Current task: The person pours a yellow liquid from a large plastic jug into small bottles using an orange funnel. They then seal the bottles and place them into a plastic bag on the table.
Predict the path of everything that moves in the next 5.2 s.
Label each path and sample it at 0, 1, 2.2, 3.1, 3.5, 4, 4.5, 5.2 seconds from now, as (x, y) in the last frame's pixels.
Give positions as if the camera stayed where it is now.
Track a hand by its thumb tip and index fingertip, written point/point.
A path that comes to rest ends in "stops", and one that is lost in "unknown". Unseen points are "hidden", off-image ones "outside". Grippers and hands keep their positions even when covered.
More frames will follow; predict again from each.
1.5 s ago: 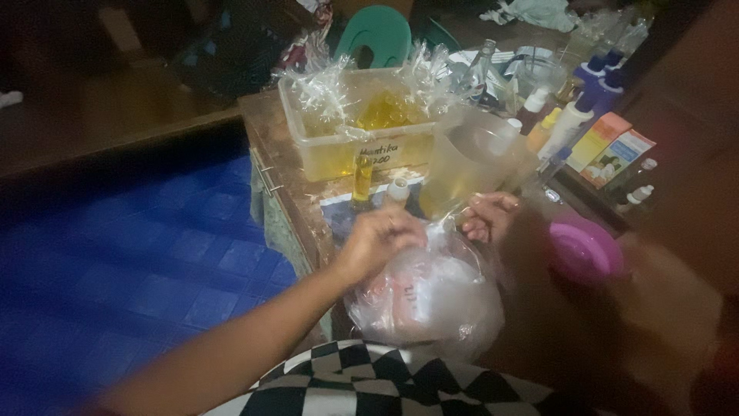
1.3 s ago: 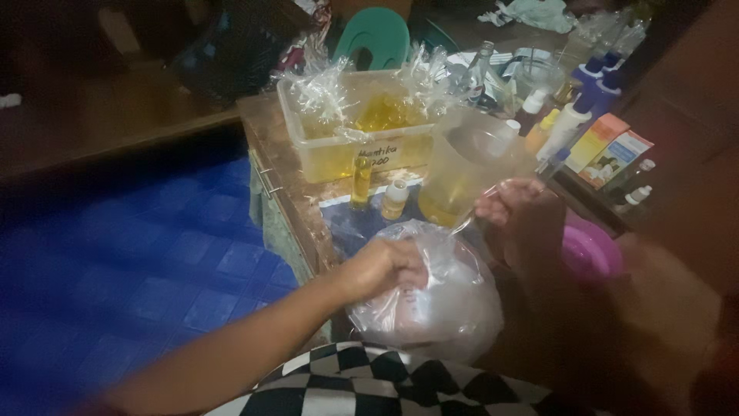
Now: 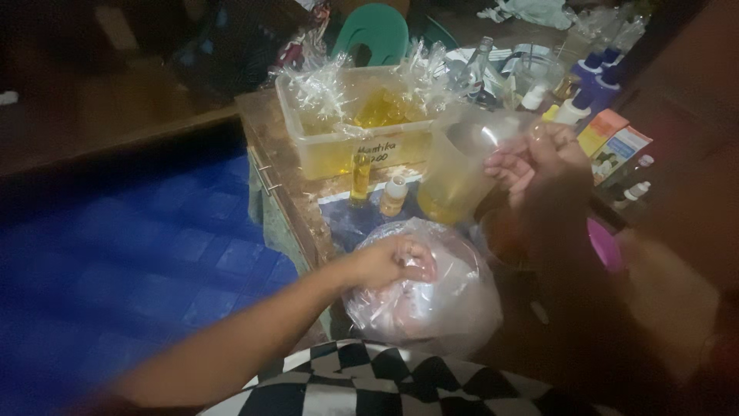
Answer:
small clear plastic bag: (506, 148) (540, 145) (439, 172) (439, 176) (437, 174) (434, 190) (402, 194) (389, 204)
left hand: (429, 280)/(438, 268) (414, 225)/(407, 222) (409, 141)/(416, 142) (429, 147)/(424, 134) (434, 147)/(430, 133) (416, 128)/(431, 148) (399, 148)/(421, 168) (398, 166)/(412, 166)
right hand: (540, 131)/(532, 132) (566, 121)/(547, 114) (451, 155)/(434, 165) (445, 142)/(439, 143) (450, 140)/(445, 141) (435, 146)/(432, 141) (400, 175)/(402, 174) (391, 185)/(394, 179)

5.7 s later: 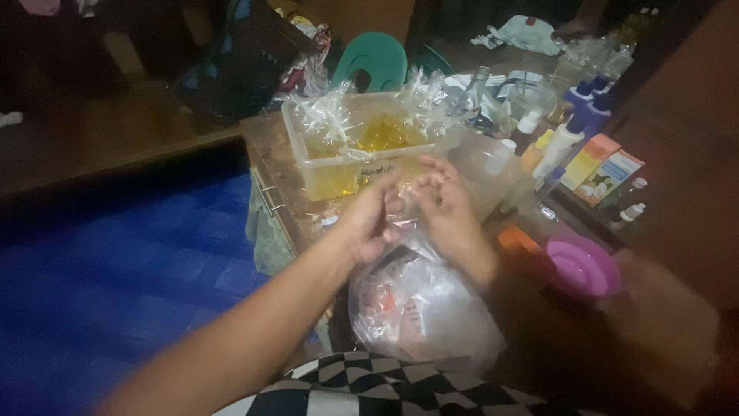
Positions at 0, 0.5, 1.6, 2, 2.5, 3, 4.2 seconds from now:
small clear plastic bag: (404, 210) (426, 207) (431, 205) (433, 200) (417, 201) (413, 196) (394, 215)
left hand: (397, 164)/(412, 184) (415, 197)/(411, 196) (414, 174)/(411, 195) (412, 175)/(412, 172) (406, 168)/(413, 175) (399, 173)/(402, 177) (392, 152)/(412, 174)
right hand: (410, 189)/(409, 190) (441, 183)/(432, 177) (439, 173)/(438, 163) (452, 163)/(450, 157) (428, 180)/(426, 175) (422, 183)/(422, 177) (393, 187)/(396, 183)

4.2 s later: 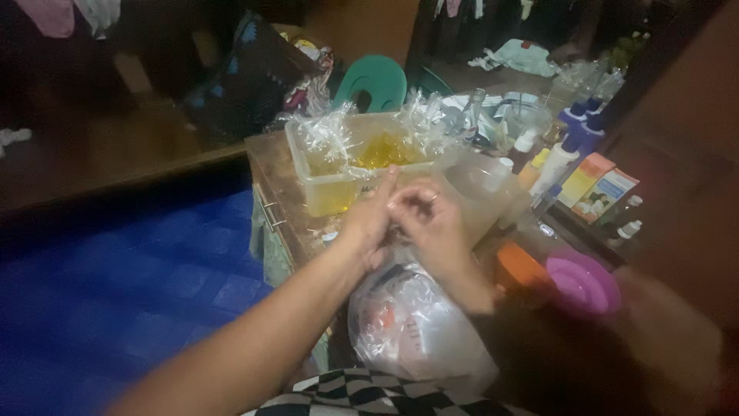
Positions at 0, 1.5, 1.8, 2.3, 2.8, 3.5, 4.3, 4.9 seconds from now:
small clear plastic bag: (395, 231) (425, 223) (422, 230) (437, 228) (434, 227) (434, 213) (430, 218) (436, 219)
left hand: (392, 170)/(412, 191) (416, 214)/(416, 206) (423, 219)/(425, 213) (419, 211)/(420, 214) (419, 208)/(421, 206) (428, 194)/(425, 189) stops
right hand: (394, 204)/(397, 200) (433, 205)/(431, 205) (431, 207)/(428, 212) (441, 198)/(436, 203) (438, 209)/(433, 206) (440, 195)/(437, 191) (438, 200)/(441, 195) (440, 198)/(439, 199)

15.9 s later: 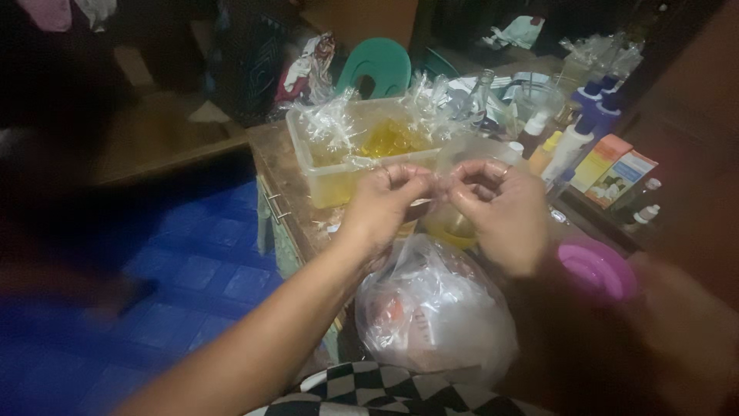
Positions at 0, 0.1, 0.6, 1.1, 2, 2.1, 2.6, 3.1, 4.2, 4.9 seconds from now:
small clear plastic bag: (442, 202) (443, 202) (441, 203) (441, 201) (440, 201) (436, 207) (429, 206) (396, 232) (396, 229) (404, 233)
left hand: (427, 180)/(433, 181) (427, 179)/(433, 178) (429, 181)/(431, 179) (432, 181)/(431, 180) (423, 188)/(422, 185) (425, 190)/(420, 186) (413, 171)/(422, 183) (400, 160)/(414, 199) (378, 153)/(397, 175) (383, 156)/(417, 179)
right hand: (448, 185)/(447, 180) (449, 183)/(448, 178) (453, 181)/(450, 181) (449, 181)/(450, 177) (455, 184)/(449, 165) (452, 182)/(448, 169) (438, 181)/(440, 175) (405, 203)/(397, 204) (395, 204)/(394, 198) (402, 196)/(398, 196)

